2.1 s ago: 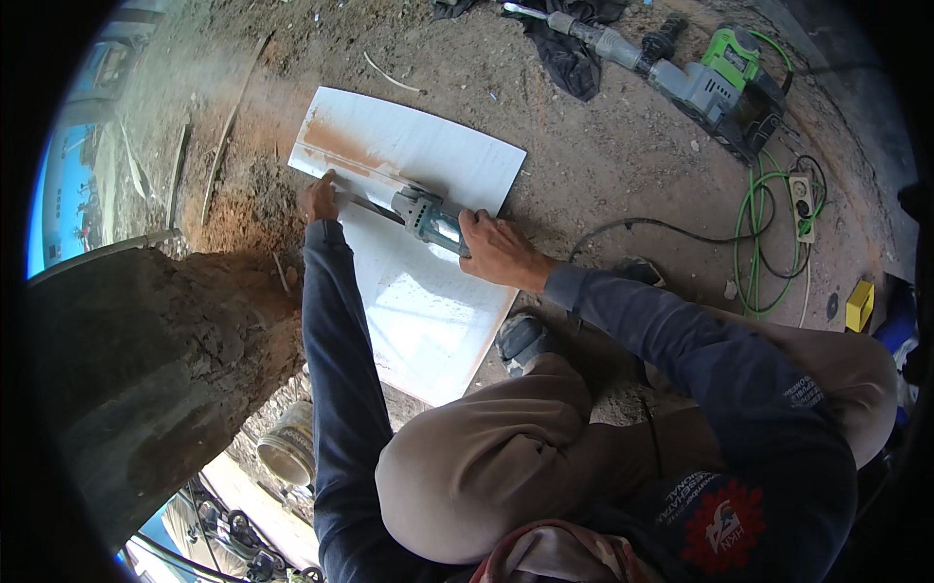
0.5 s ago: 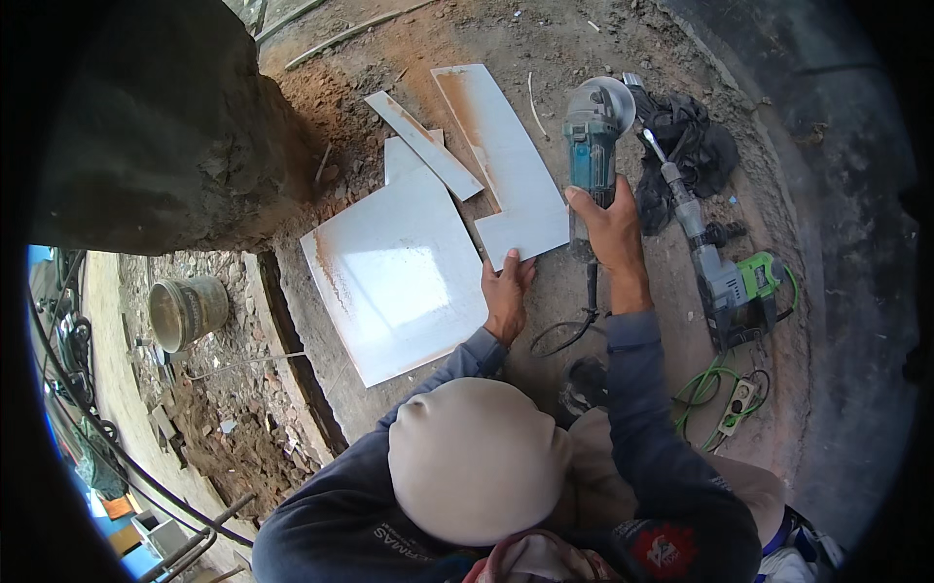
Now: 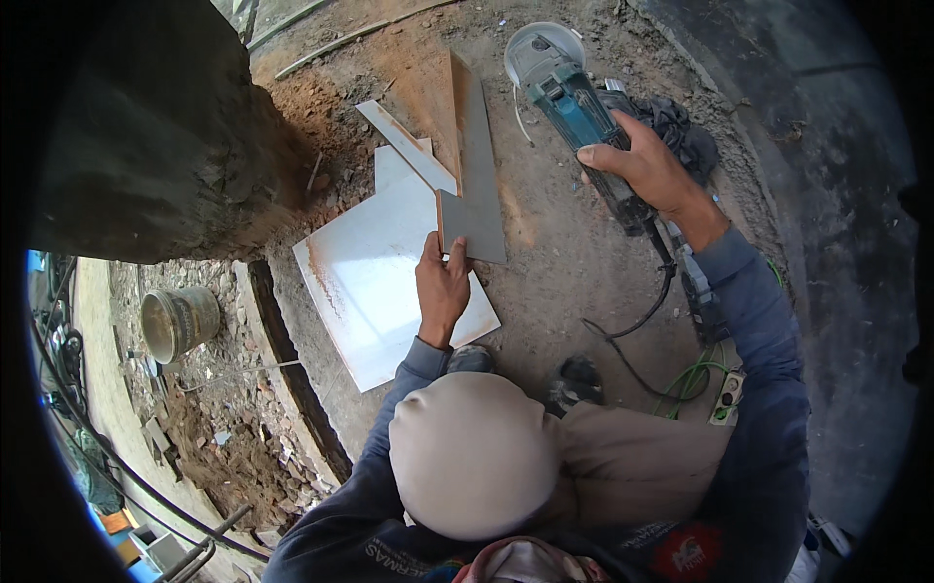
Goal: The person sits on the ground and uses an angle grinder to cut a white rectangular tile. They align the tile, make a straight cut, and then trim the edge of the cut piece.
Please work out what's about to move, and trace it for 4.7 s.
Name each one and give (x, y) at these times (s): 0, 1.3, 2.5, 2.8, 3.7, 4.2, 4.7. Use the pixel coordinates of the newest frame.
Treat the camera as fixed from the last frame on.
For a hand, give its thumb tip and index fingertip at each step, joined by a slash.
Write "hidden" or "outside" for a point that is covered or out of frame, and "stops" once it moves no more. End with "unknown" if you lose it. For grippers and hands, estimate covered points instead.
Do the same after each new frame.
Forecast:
teal angle grinder: (581, 120) (437, 207) (425, 230) stops
L-shaped white tile piece: (471, 168) (429, 172) (428, 178) stops
left hand: (459, 236)/(458, 246) (340, 285)/(333, 291) (337, 289)/(335, 295) stops
right hand: (586, 147)/(585, 133) (444, 225)/(448, 232) (428, 251)/(440, 253) stops

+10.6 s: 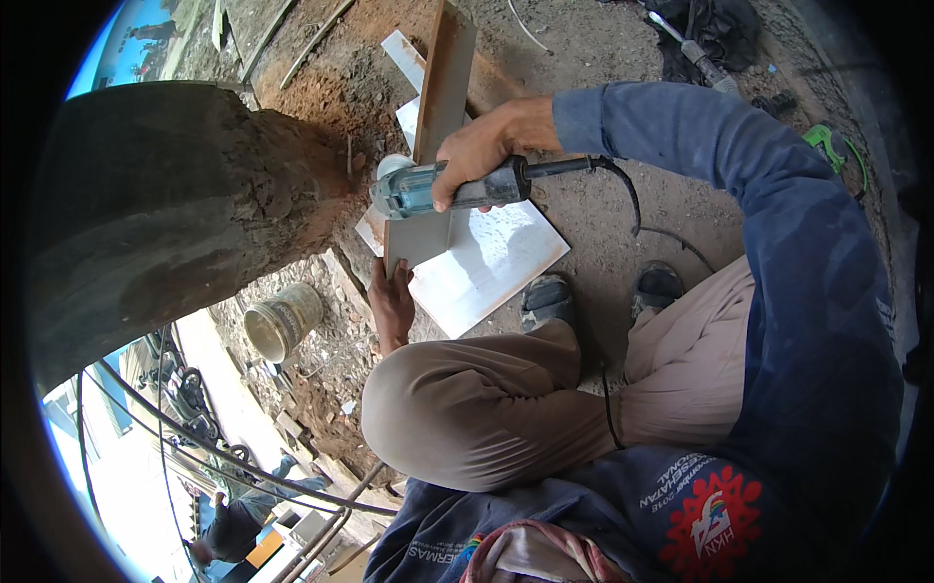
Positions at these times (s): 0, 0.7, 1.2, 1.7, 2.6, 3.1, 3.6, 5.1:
teal angle grinder: (439, 188) (439, 187) (441, 188) (441, 187) (442, 187) (416, 100) (528, 63) (638, 110)
L-shaped white tile piece: (436, 133) (436, 133) (436, 134) (436, 133) (438, 133) (436, 161) (455, 158) (444, 152)
left hand: (401, 262)/(396, 255) (401, 261)/(399, 257) (401, 261)/(398, 258) (401, 262)/(397, 260) (400, 261)/(400, 261) (398, 254)/(397, 261) (434, 269)/(430, 261) (397, 243)/(404, 234)
right hand: (442, 210)/(463, 201) (441, 211)/(461, 200) (443, 211)/(464, 200) (444, 211)/(464, 199) (443, 210)/(465, 199) (428, 125)/(443, 115) (559, 80)/(554, 77) (657, 141)/(631, 139)

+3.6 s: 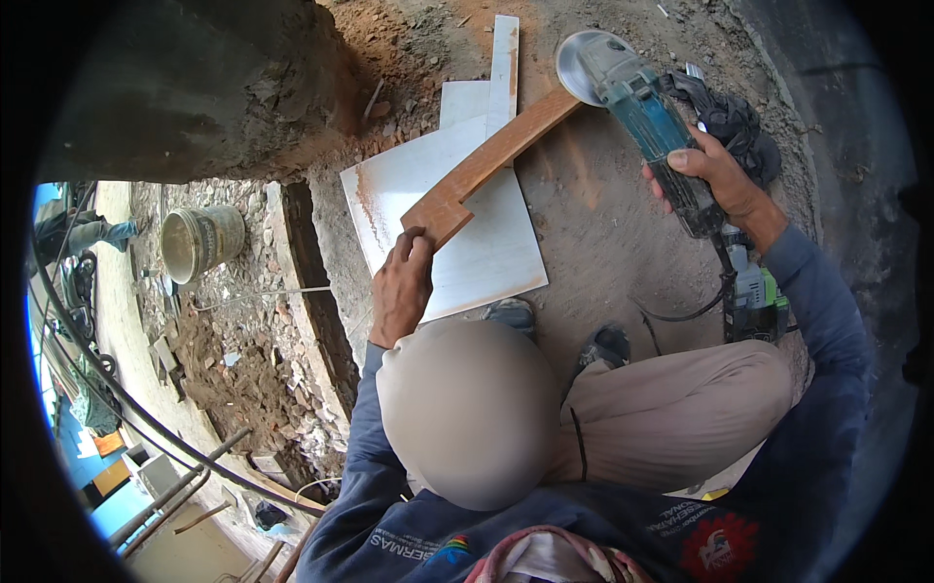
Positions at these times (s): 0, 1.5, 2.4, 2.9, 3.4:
teal angle grinder: (648, 122) (683, 198) (639, 208) (613, 213) (633, 196)
L-shaped white tile piece: (493, 154) (459, 143) (483, 124) (471, 134) (471, 134)
left hand: (427, 251)/(427, 241) (379, 208)/(385, 203) (496, 218)/(497, 205) (625, 242)/(622, 189) (531, 217)/(529, 186)
right hand: (674, 153)/(651, 143) (692, 229)/(661, 217) (644, 223)/(626, 215) (618, 231)/(612, 227) (632, 219)/(632, 205)

